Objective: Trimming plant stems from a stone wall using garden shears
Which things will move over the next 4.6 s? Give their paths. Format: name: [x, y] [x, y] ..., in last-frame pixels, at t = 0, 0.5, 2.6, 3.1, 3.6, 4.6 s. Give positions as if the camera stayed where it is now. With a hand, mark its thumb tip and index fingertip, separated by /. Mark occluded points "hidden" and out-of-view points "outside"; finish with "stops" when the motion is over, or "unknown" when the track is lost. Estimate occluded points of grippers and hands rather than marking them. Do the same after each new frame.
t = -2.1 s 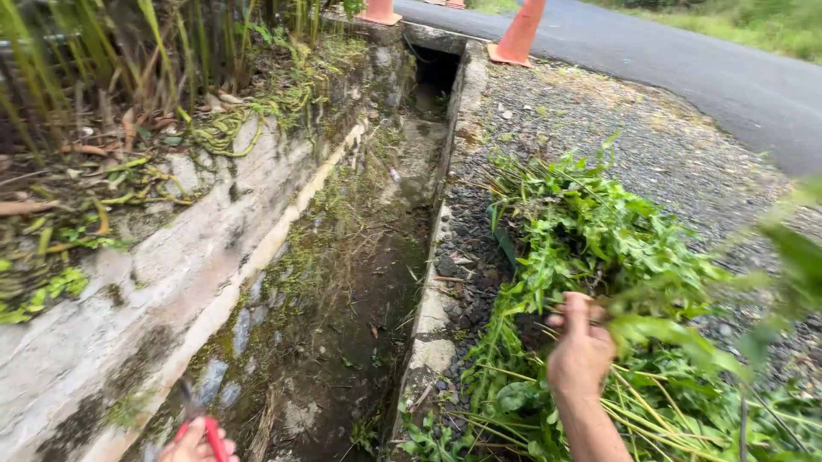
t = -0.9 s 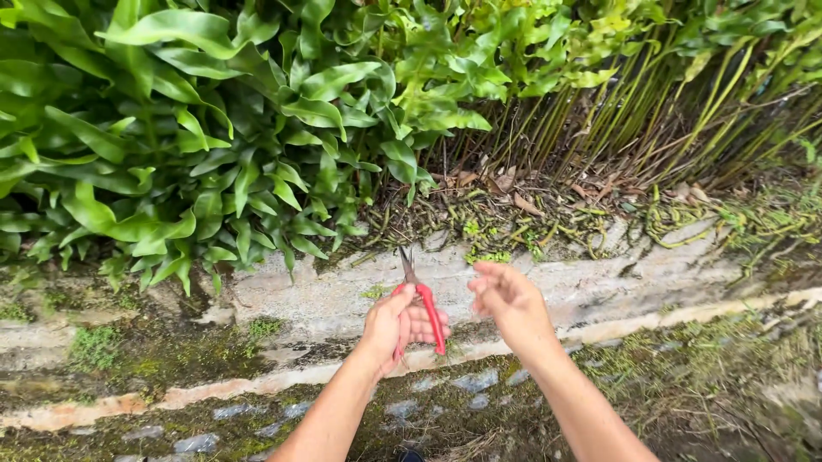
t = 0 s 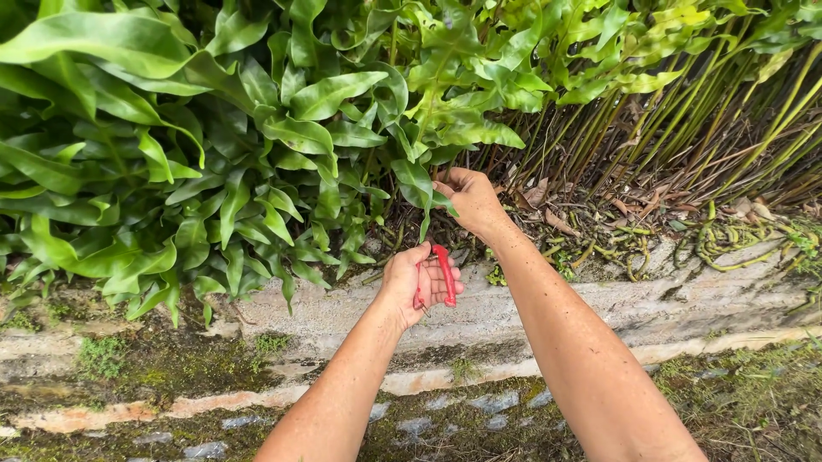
red-handled garden shears: [432, 254] [439, 258] hidden hidden [474, 454] [392, 282]
bunch of yellow-green fern fronds: hidden [485, 89] [795, 206] hidden hidden hidden
right hand: [432, 183]/[431, 182] [446, 165]/[442, 173] [615, 401]/[609, 406] unknown

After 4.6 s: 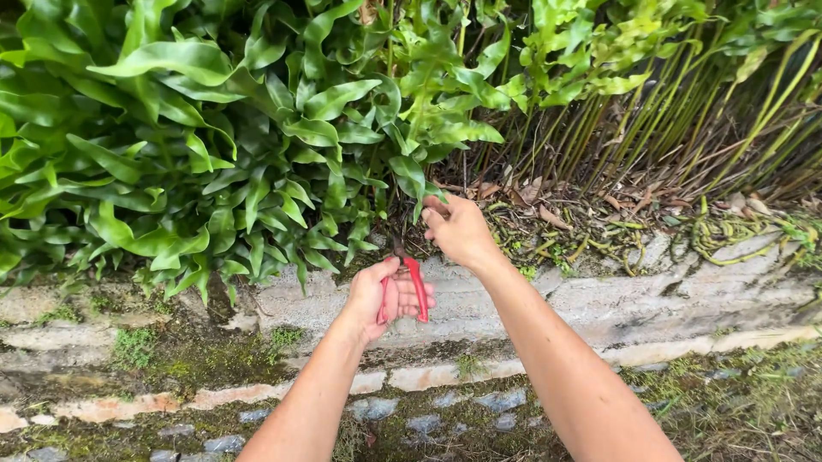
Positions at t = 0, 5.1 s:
right hand: [432, 215]/[426, 207] outside

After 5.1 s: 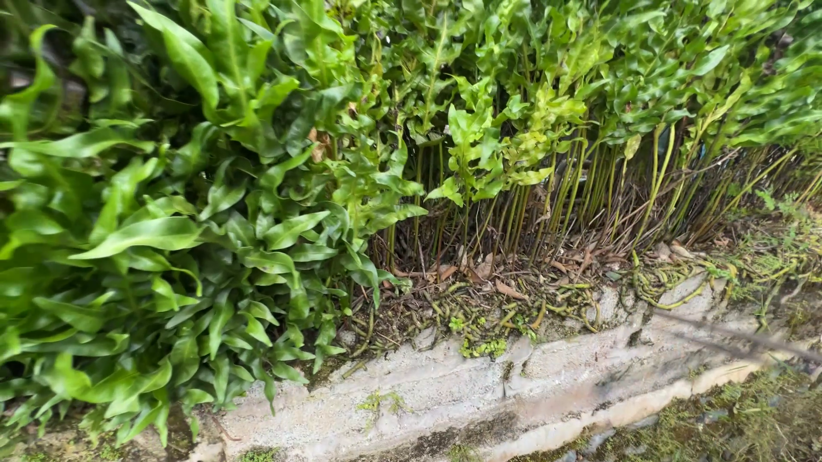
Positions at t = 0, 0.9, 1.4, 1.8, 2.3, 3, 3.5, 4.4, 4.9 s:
red-handled garden shears: hidden outside [358, 398] [358, 370] [372, 409] [342, 442] [357, 380] hidden hidden
bunch of green and dried fern fronds: hidden hidden hidden hidden [364, 283] [444, 253] [458, 248] outside hidden
right hand: [753, 340]/[783, 277] [462, 414]/[453, 384] [355, 315]/[356, 295] [339, 315]/[338, 314] [351, 312]/[344, 321] [368, 298]/[371, 306] [404, 278]/[401, 285] outside unknown

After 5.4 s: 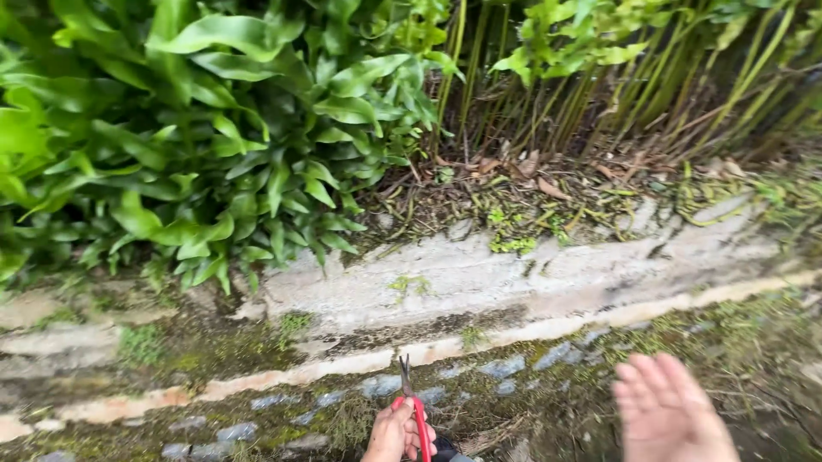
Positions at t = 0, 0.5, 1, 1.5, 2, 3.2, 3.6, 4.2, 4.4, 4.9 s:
red-handled garden shears: [410, 400] [377, 297] [378, 246] [373, 281] [388, 230] [471, 353] [436, 385] [366, 299] [360, 272] [355, 261]
long-stemmed green fern fronds: hidden hidden [416, 103] [574, 104] [447, 58] hidden hidden hidden hidden hidden
left hand: [412, 401]/[428, 420] [373, 299]/[396, 312] [370, 241]/[393, 257] [372, 280]/[388, 294] [385, 224]/[405, 242] [467, 358]/[486, 373] [437, 388]/[456, 407] [363, 302]/[383, 314] [352, 265]/[376, 283] [349, 255]/[366, 273]
right hand: [683, 393]/[668, 363] [429, 246]/[420, 228] [371, 191]/[367, 189] [423, 199]/[422, 183] [386, 172]/[384, 171] unknown

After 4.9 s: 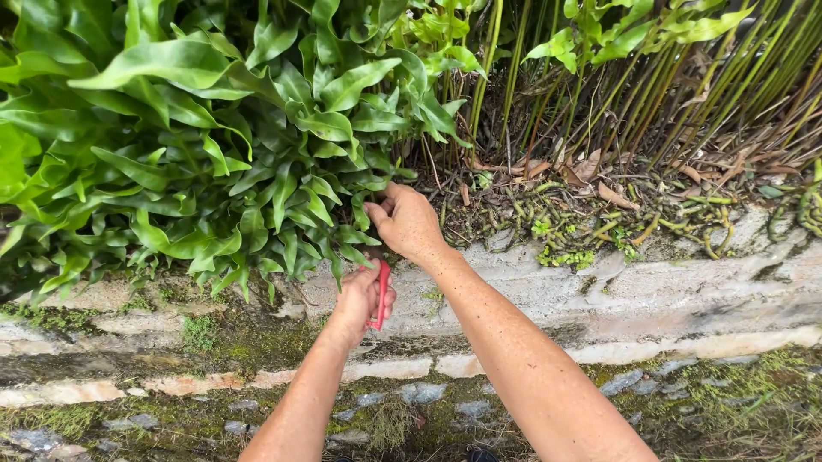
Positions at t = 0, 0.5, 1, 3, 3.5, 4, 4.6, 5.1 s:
red-handled garden shears: [379, 268] [385, 265] [394, 247] hidden hidden [472, 447] [382, 295] [376, 257]
bunch of broad green fern fronds: hidden [356, 110] [357, 105] [610, 227] hidden hidden hidden hidden
left hand: [372, 262]/[390, 282] [375, 260]/[401, 276] [384, 242]/[418, 250] unknown
right hand: [372, 208]/[371, 197] [372, 192]/[367, 196] [375, 190]/[367, 186] outside unknown

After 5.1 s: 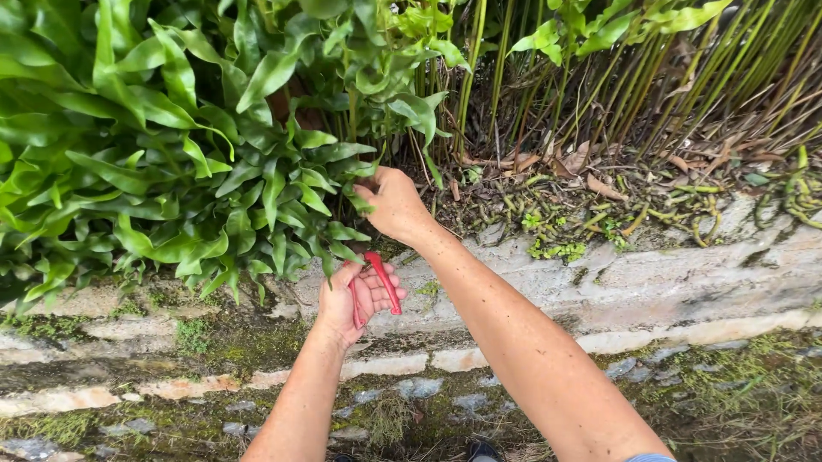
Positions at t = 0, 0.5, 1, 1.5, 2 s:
red-handled garden shears: [365, 262] [382, 266] [391, 240] [391, 248] [397, 235]
bunch of wavy green fern fronds: [357, 83] [635, 145] [468, 78] [460, 64] [491, 64]
left hand: [358, 255]/[391, 268] [378, 263]/[409, 287] [385, 233]/[416, 251] [391, 243]/[413, 266] [394, 230]/[418, 249]
right hand: [355, 188]/[350, 186] [435, 170]/[420, 164] [384, 180]/[384, 180] [379, 167]/[382, 174] [390, 162]/[393, 172]

